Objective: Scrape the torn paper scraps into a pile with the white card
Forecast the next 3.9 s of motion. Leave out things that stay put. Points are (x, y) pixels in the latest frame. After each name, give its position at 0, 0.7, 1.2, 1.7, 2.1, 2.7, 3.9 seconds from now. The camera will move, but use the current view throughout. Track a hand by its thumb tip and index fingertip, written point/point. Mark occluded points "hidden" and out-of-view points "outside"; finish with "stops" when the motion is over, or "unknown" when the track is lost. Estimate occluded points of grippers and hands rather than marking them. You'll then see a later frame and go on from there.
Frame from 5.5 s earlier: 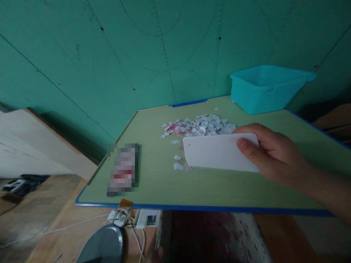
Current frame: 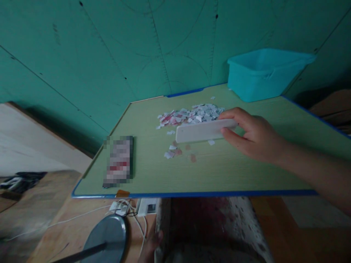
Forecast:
white card: (206, 131) (203, 142) (206, 145) (207, 145) (212, 145) (204, 145) (211, 134)
left hand: (158, 227)/(160, 207) (161, 223)/(157, 205) (159, 225)/(160, 219) (163, 224)/(162, 216) (159, 226)/(162, 211) (160, 226)/(162, 216) (159, 224)/(158, 220)
right hand: (224, 131)/(215, 124) (222, 139)/(215, 134) (225, 141)/(216, 138) (225, 140)/(219, 136) (229, 138)/(223, 134) (222, 141)/(214, 137) (226, 132)/(221, 126)

